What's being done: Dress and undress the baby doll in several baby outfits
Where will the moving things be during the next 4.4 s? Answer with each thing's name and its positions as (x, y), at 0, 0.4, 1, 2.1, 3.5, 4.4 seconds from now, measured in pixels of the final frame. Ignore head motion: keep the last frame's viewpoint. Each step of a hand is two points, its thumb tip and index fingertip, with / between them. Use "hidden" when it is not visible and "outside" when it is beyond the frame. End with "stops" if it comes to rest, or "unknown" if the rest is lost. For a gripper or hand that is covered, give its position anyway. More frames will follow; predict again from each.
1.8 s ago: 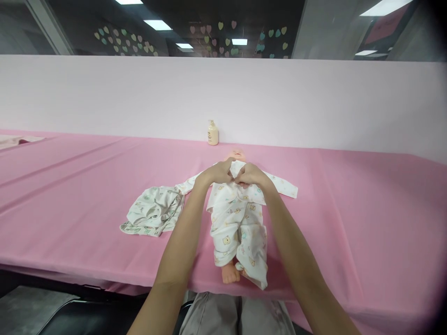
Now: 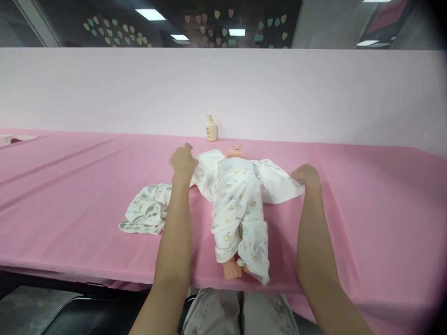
white baby pants with pastel print: (240, 219) (240, 223) (238, 226) (241, 231) (240, 238) (243, 246)
left hand: (197, 162)/(197, 150) (233, 165)/(235, 164) (236, 184)/(229, 185) (230, 205)/(226, 199) (237, 259)/(225, 225) (245, 293)/(227, 240)

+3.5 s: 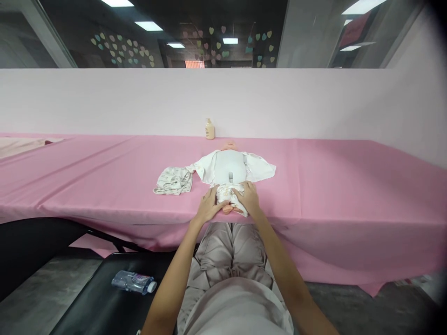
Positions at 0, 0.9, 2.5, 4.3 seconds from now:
white baby pants with pastel print: (230, 196) (232, 200) (230, 205) (236, 272)
left hand: (227, 201)/(219, 186) (230, 213)/(221, 192) unknown
right hand: (235, 191)/(239, 187) (236, 211)/(243, 198) (239, 213)/(237, 204) unknown

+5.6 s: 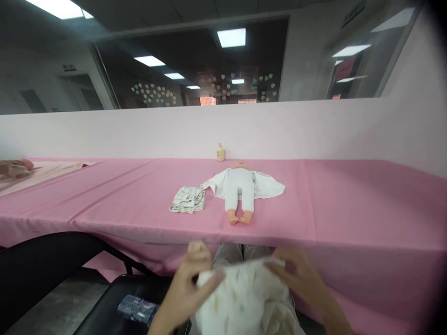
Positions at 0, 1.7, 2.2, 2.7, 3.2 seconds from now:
white baby pants with pastel print: (241, 298) (259, 327) (252, 244) (250, 234) (246, 255)
right hand: (269, 265)/(282, 276) (310, 301)/(345, 315) (275, 207)/(283, 210) (267, 230)/(270, 224) (252, 247)/(252, 236)

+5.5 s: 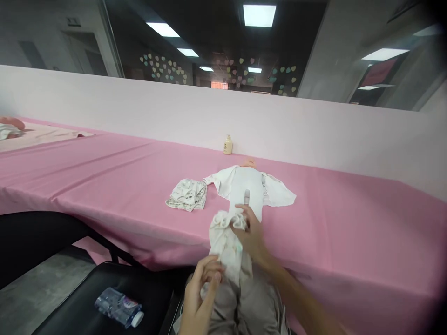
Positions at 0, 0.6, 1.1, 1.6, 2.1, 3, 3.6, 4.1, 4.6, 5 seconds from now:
white baby shirt with pastel print: (270, 190) (270, 190) (270, 190) (267, 191) (268, 192) (267, 192) (235, 189) (271, 186) stops
white baby pants with pastel print: (228, 244) (196, 173) stops
right hand: (234, 225)/(235, 208) (209, 182)/(206, 176) (238, 178)/(239, 173) unknown

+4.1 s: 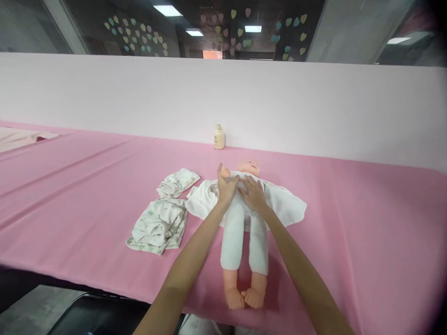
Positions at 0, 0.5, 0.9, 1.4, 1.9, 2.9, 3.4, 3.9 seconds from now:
baby doll with white cloth body: (247, 205) (249, 201) (247, 198) (239, 182) (240, 175) (229, 174) (231, 175) (233, 176)
white baby shirt with pastel print: (274, 203) (276, 205) (275, 203) (280, 207) (296, 209) stops
left hand: (237, 175)/(221, 164) (249, 189)/(240, 187) (247, 187)/(236, 179) (235, 174)/(226, 165) (233, 168)/(227, 159) (225, 178)/(217, 167) (227, 182)/(226, 173) (230, 184)/(228, 175)
right hand: (240, 188)/(240, 180) (268, 189)/(265, 184) (273, 193)/(268, 183) (312, 201)/(310, 196) (293, 180)/(288, 182) (235, 177)/(237, 173) (237, 177)/(239, 174) (267, 175)/(265, 171)

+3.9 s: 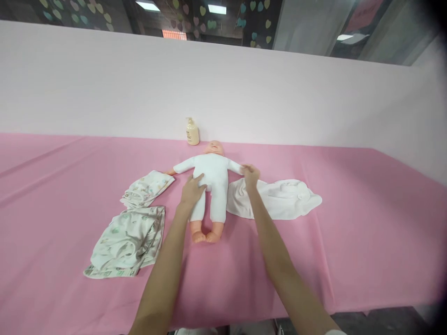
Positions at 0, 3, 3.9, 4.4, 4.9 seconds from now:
white baby shirt with pastel print: (275, 199) (228, 255) (211, 245) outside outside
left hand: (207, 185)/(205, 175) (183, 199)/(188, 199) (147, 247)/(148, 282) outside (238, 319)/(191, 334)
right hand: (245, 169)/(243, 166) (287, 212)/(270, 213) unknown

